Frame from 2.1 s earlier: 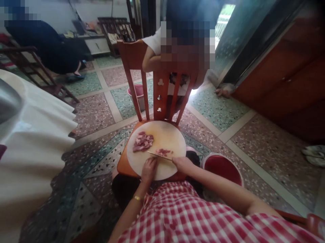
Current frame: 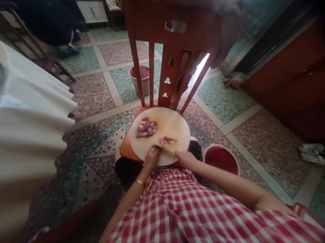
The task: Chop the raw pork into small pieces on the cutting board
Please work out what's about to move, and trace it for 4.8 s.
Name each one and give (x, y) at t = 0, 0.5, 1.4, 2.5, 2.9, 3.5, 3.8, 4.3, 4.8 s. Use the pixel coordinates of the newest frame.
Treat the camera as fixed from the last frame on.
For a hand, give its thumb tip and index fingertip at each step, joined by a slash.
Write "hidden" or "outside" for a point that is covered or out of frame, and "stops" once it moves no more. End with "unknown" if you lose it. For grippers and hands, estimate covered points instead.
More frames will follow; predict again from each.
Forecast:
kitchen knife: (167, 150) (168, 143) (168, 152) (167, 150) (164, 150) (166, 148) (162, 149) (150, 144) (163, 150)
right hand: (177, 158)/(175, 156) (177, 151)/(177, 150) (177, 158)/(177, 157) (177, 157)/(177, 155) (176, 157)/(177, 157) (175, 153)/(175, 152) (174, 155)/(174, 155) (164, 150)/(160, 147) (175, 156)/(176, 157)

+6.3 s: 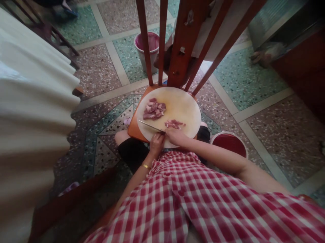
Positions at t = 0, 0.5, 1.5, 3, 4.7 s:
kitchen knife: (154, 128) (180, 132) (169, 128) (160, 125) (162, 129)
raw pork piece: hidden (157, 116) (168, 130) (166, 130) (161, 131)
left hand: (164, 137)/(166, 135) (158, 121)/(160, 117) (168, 135)/(171, 131) (168, 134)/(170, 132) (162, 134)/(165, 131)
right hand: (169, 135)/(166, 134) (190, 138)/(190, 140) (181, 137)/(181, 136) (175, 131)/(172, 129) (176, 136)/(171, 132)

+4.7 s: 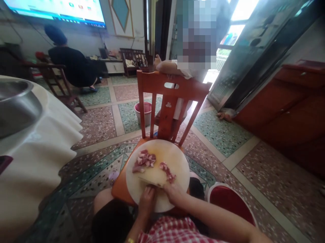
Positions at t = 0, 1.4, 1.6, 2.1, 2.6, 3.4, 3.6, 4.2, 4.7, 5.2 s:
kitchen knife: (153, 184) (154, 186) (146, 184) (159, 189) (153, 187) (153, 185) (160, 182) (152, 185) (153, 186) (160, 185)
right hand: (168, 192)/(163, 188) (165, 194)/(157, 183) (157, 194)/(151, 186) (172, 207)/(166, 198) (166, 192)/(160, 191) (168, 195)/(164, 191) (173, 198)/(172, 193) (167, 196)/(162, 188) (167, 197)/(161, 189) (174, 199)/(173, 195)

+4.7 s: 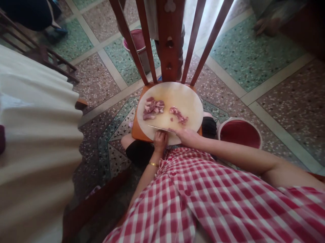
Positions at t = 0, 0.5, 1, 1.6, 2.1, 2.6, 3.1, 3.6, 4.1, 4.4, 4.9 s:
kitchen knife: (163, 129) (169, 127) (153, 127) (164, 130) (169, 129) (156, 130) (162, 131) (176, 120) (177, 119) (176, 121) (169, 125)
raw pork piece: hidden hidden hidden hidden hidden hidden hidden hidden (154, 116) (170, 126) (169, 127)
left hand: (166, 134)/(167, 133) (166, 133)/(167, 131) (165, 133)/(166, 132) (164, 135)/(166, 133) (164, 135)/(165, 133) (164, 135)/(165, 133) (164, 136)/(165, 133) (162, 130)/(165, 126) (153, 121)/(153, 118) (170, 134)/(168, 128) (170, 130)/(172, 127)
right hand: (178, 136)/(172, 130) (184, 136)/(183, 134) (171, 134)/(167, 131) (179, 137)/(176, 135) (183, 138)/(182, 135) (172, 136)/(168, 133) (177, 137)/(174, 135) (186, 130)/(187, 129) (188, 128)/(188, 126) (188, 129)/(187, 128) (183, 132)/(178, 127)

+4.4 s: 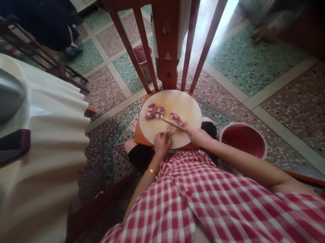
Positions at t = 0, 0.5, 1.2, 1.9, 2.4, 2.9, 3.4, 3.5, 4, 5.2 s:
kitchen knife: (176, 126) (169, 129) (172, 131) (172, 125) (162, 128) (172, 124) (159, 128) (156, 127) (169, 131) (161, 130)
right hand: (187, 134)/(186, 133) (182, 137)/(178, 131) (187, 138)/(185, 135) (185, 133)/(183, 130) (178, 135)/(174, 133) (186, 132)/(184, 131) (176, 134)/(174, 134) (175, 133)/(172, 132) (183, 138)/(182, 136) (178, 135)/(174, 133)

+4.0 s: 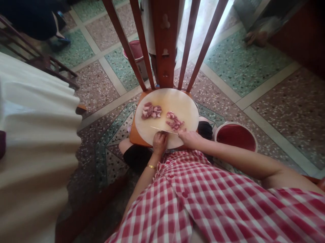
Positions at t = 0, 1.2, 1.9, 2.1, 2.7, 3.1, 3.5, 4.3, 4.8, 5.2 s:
kitchen knife: (167, 131) (158, 130) (152, 129) (160, 131) (150, 129) (163, 129) (151, 129) (151, 129) (165, 132) (153, 131)
right hand: (181, 137)/(179, 136) (175, 135)/(171, 133) (169, 134)/(166, 133) (175, 135)/(171, 132) (169, 135)/(165, 133) (178, 135)/(177, 135) (169, 135)/(167, 134) (169, 135)/(166, 134) (178, 139)/(177, 137) (170, 136)/(167, 135)

